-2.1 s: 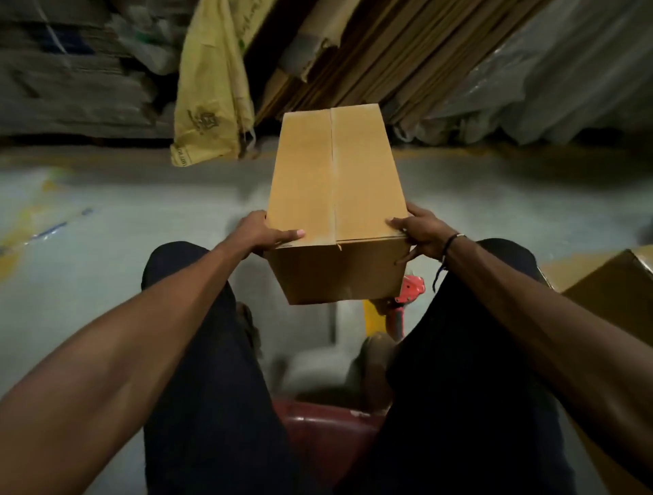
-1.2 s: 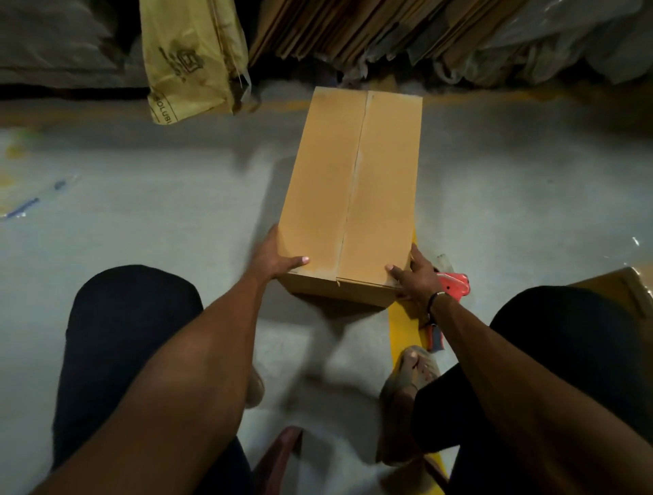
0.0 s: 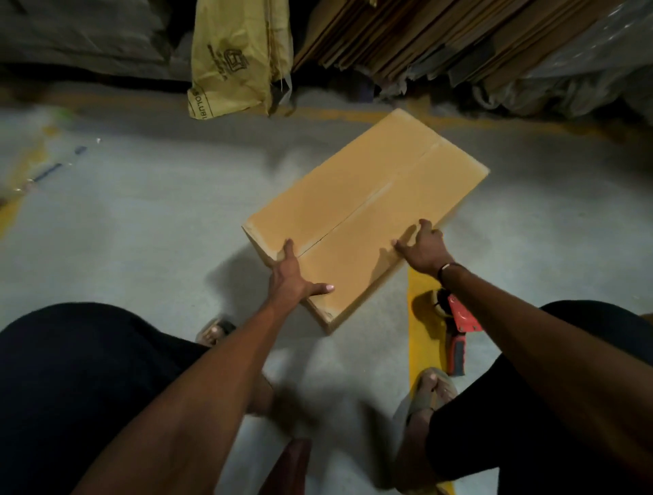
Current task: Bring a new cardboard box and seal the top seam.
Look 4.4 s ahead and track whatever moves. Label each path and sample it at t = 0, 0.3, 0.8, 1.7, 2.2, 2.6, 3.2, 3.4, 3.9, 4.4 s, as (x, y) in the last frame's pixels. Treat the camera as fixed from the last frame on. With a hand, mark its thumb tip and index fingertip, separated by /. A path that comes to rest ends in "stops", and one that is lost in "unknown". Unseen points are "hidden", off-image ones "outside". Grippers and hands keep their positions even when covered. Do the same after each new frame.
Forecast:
red tape dispenser with clear tape roll: (459, 319) (459, 319) (459, 319) (459, 319) (465, 313) (471, 309) (458, 308) (444, 274) (410, 211) (385, 176)
left hand: (332, 287)/(285, 240) (296, 270)/(271, 214) (284, 266)/(261, 210) (389, 243)/(378, 209) (420, 267)/(430, 241) (413, 269)/(431, 241) (365, 248)/(380, 242) (322, 270)/(337, 271) (336, 240)/(347, 265) (329, 237)/(349, 226)
right hand: (394, 241)/(426, 224) (435, 214)/(469, 200) (443, 230)/(481, 206) (503, 275)/(490, 302) (474, 307)/(464, 333) (486, 309)/(476, 342) (493, 274)/(499, 330) (502, 248)/(486, 320) (475, 195)/(418, 264) (442, 166)/(387, 228)

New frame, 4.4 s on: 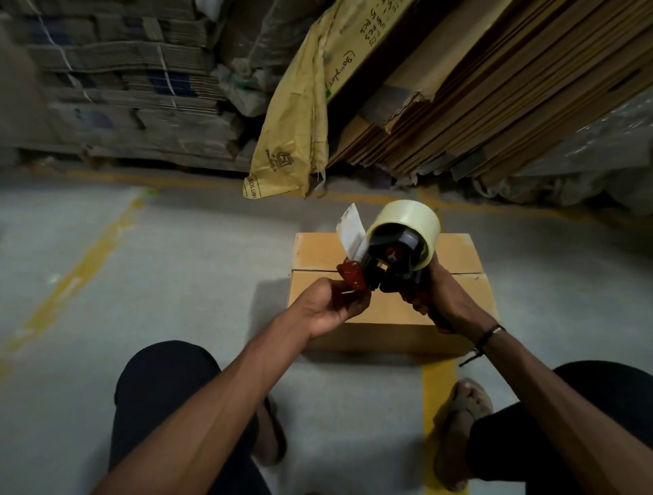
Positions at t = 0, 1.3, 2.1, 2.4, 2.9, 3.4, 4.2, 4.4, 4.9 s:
red tape dispenser with clear tape roll: (393, 251) (346, 230) (332, 257) (331, 259) (329, 261) (357, 262) (369, 268) (371, 268) (451, 287)
left hand: (353, 291)/(368, 284) (272, 249)/(274, 255) (282, 267)/(285, 277) (291, 276)/(289, 281) (296, 271)/(296, 275) (297, 264)/(295, 275) (369, 295)/(353, 270) (368, 297)/(349, 270) (380, 296)/(360, 267)
right hand: (430, 247)/(395, 287) (368, 212)/(370, 249) (352, 240)/(364, 268) (351, 242)/(363, 269) (352, 244)/(361, 270) (381, 244)/(383, 244) (400, 258)/(408, 239) (402, 260)/(411, 241) (481, 276)/(483, 278)

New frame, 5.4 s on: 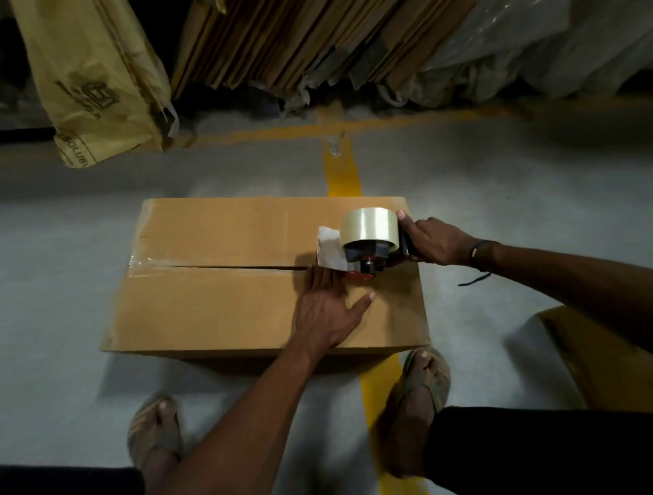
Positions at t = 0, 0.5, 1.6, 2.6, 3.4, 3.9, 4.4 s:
red tape dispenser with clear tape roll: (366, 244) (443, 242) (444, 246) (468, 224) (434, 284) (449, 291) (449, 291)
left hand: (370, 295)/(343, 256) (371, 293)/(333, 250) (432, 263)/(409, 250) (477, 207)/(423, 224) (405, 292)/(393, 258) (406, 294)/(394, 259) (376, 285)/(366, 246)
right hand: (397, 219)/(407, 246) (477, 211)/(486, 252) (478, 216)/(492, 255) (499, 201)/(518, 228) (434, 321)/(443, 320) (435, 258)/(430, 254) (390, 257)/(401, 231)

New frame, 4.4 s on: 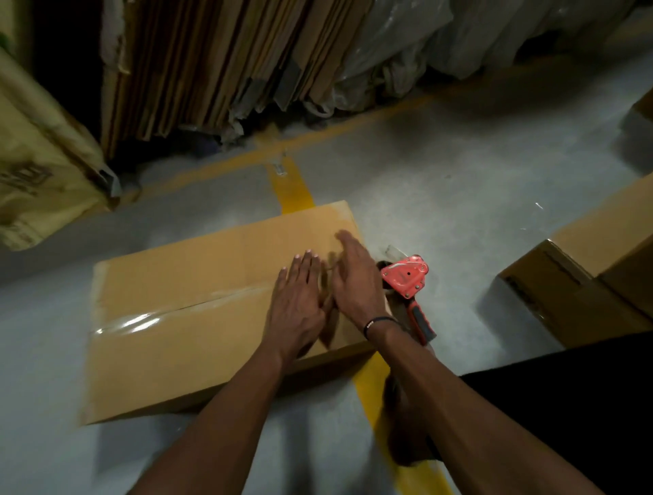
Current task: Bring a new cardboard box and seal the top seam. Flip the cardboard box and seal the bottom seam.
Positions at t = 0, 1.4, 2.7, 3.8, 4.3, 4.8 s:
brown cardboard box: (225, 306) (234, 307) (235, 310) (231, 311) (236, 288) (230, 285)
left hand: (332, 289)/(315, 255) (202, 397)/(184, 327) (256, 379)/(244, 291) (268, 371)/(215, 361) (199, 345)/(168, 329) (235, 369)/(182, 357)
right hand: (337, 260)/(342, 233) (232, 391)/(219, 300) (289, 375)/(267, 283) (276, 247)/(278, 222) (319, 287)/(317, 255) (313, 305)/(324, 273)

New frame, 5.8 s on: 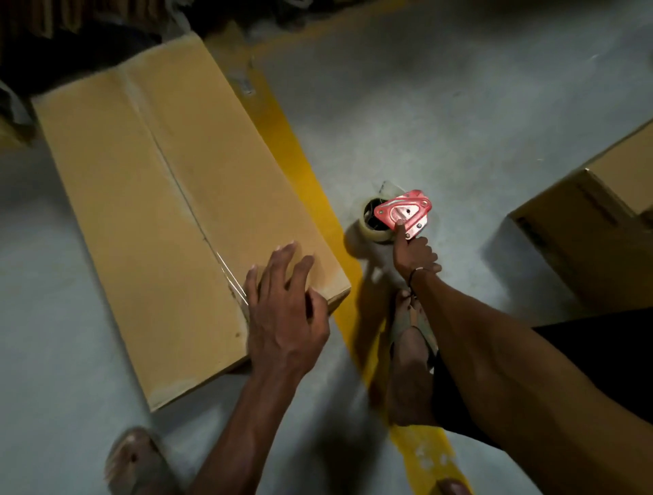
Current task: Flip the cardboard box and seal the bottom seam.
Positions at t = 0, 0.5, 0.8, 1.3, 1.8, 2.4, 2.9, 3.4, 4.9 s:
red tape dispenser with clear tape roll: (398, 215) hidden hidden hidden hidden hidden (158, 479) (179, 423) (342, 328)
left hand: (313, 291)/(309, 258) (285, 293)/(291, 273) (105, 420)/(145, 420) outside outside (22, 494)/outside (97, 443)/(117, 468) (124, 422)/(143, 441) (180, 377)/(146, 395)
right hand: (403, 220)/(413, 249) (446, 142)/(436, 208) (463, 115)/(348, 331) unknown

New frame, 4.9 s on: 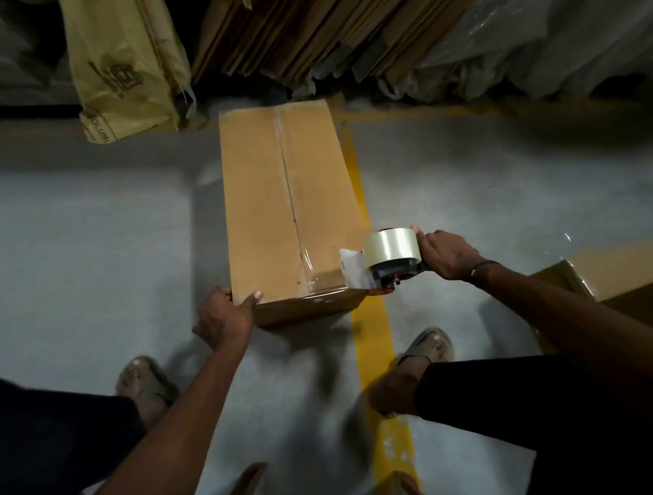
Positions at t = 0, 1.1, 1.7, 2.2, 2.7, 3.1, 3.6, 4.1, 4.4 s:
red tape dispenser with clear tape roll: (387, 260) (396, 261) (400, 258) (409, 226) (410, 268) (397, 275) stops
left hand: (259, 294)/(235, 298) (376, 228)/(379, 266) (417, 239)/(368, 258) (369, 250)/(363, 257) (352, 277)/(362, 256) (354, 270)/(365, 253) (303, 288)/(311, 282) (312, 295)/(304, 285) (297, 301)/(306, 285)
right hand: (415, 228)/(429, 257) (422, 229)/(439, 258) (420, 228)/(442, 250) (435, 220)/(447, 244) (398, 300)/(397, 304) (392, 303)/(392, 299) (352, 261)/(348, 258) (324, 288)/(326, 278) (337, 289)/(327, 277)

